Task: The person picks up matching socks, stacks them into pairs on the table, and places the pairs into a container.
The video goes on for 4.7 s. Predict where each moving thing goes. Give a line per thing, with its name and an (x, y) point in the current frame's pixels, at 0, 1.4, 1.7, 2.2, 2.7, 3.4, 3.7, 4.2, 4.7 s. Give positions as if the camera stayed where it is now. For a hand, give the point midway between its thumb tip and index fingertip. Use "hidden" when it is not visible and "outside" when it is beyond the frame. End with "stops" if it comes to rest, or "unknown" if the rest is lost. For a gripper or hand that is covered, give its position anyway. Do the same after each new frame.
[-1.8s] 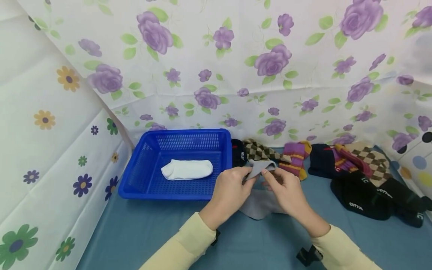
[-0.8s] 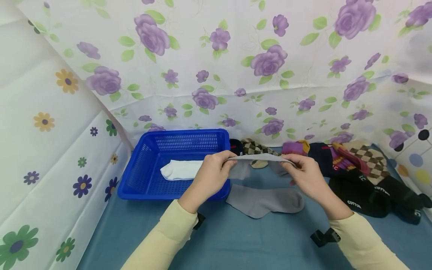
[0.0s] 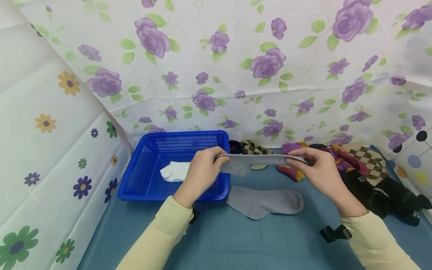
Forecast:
gray sock: (259, 160) (264, 163) (263, 161) (270, 180) (274, 194) (271, 198) (269, 201) stops
left hand: (227, 158) (224, 154) (230, 157) (239, 173) (242, 188) (236, 189) (235, 193) (248, 205) (250, 208)
right hand: (284, 158) (294, 182) (294, 176) (296, 178) (291, 188) (286, 193) (285, 197) (284, 195) (283, 202)

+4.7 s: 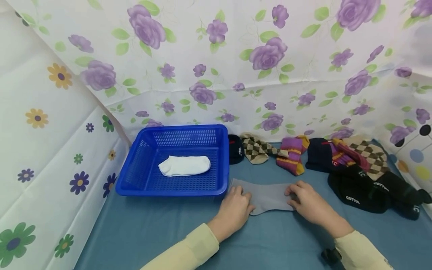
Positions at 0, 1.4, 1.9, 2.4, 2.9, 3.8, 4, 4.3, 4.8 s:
gray sock: (267, 197) (269, 197) (271, 202) (273, 206) (277, 202) (237, 161) (215, 155) (189, 150) (177, 155)
left hand: (248, 203) (236, 187) (236, 185) (241, 192) (246, 196) (201, 159) (187, 149) (163, 145) (154, 150)
right hand: (282, 197) (288, 188) (289, 196) (294, 195) (293, 181) (264, 158) (243, 151) (219, 147) (206, 152)

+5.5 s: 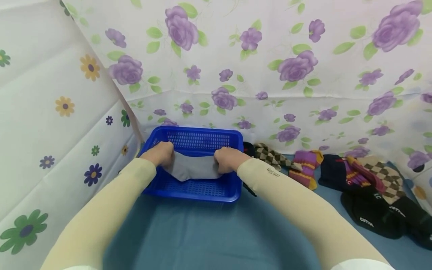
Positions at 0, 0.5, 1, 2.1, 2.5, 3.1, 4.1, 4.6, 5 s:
gray sock: (193, 167) (192, 167) (193, 167) (207, 170) stops
maroon and purple striped sock: (305, 168) (305, 168) (305, 168) (305, 168) (305, 168) (305, 168) (309, 163) (315, 173) (318, 170)
left hand: (169, 161) (167, 159) (177, 165) (207, 130) (248, 159) (271, 204) (266, 205) (268, 206) (276, 201)
right hand: (215, 169) (213, 168) (206, 170) (238, 140) (262, 163) (277, 194) (292, 172) (305, 171) (309, 165)

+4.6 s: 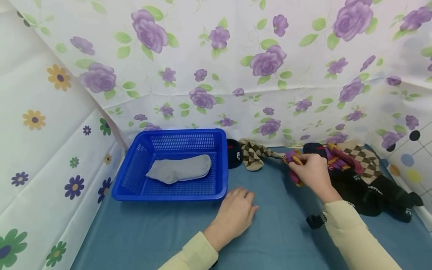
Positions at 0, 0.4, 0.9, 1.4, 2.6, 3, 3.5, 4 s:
maroon and purple striped sock: (293, 164) (293, 160) (267, 180) (258, 183) (265, 182) (258, 185) (267, 178) (272, 174)
left hand: (253, 199) (260, 194) (259, 180) (252, 174) (254, 174) (238, 158) (227, 174) (225, 174)
right hand: (286, 162) (288, 156) (259, 181) (261, 190) (255, 189) (261, 187) (278, 173) (289, 167)

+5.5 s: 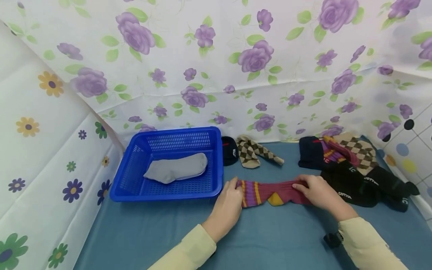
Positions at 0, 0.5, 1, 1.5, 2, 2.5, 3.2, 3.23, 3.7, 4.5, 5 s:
maroon and purple striped sock: (338, 151) (338, 151) (338, 151) (338, 151) (338, 151) (338, 151) (329, 147) (328, 147) (328, 148) (336, 139) (323, 127)
left hand: (236, 190) (242, 193) (237, 194) (235, 193) (236, 189) (245, 188) (249, 189) (249, 189) (248, 192) (248, 193) (246, 190)
right hand: (288, 182) (288, 178) (286, 183) (291, 188) (290, 186) (306, 156) (323, 154) (322, 155) (325, 158) (337, 139) (325, 127)

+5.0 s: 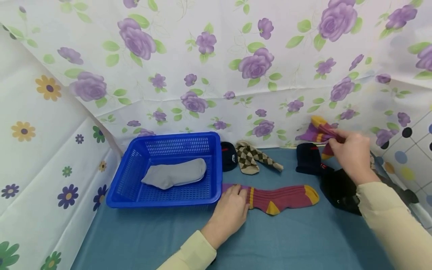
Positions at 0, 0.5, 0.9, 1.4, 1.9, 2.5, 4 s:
maroon and purple striped sock: (323, 133) (280, 157) (258, 176) (255, 176) (251, 170) (259, 170) (253, 164)
left hand: (245, 196) (247, 189) (252, 174) (251, 168) (246, 162) (234, 161) (203, 152)
right hand: (324, 133) (284, 156) (263, 171) (253, 177) (249, 169) (275, 153) (296, 165)

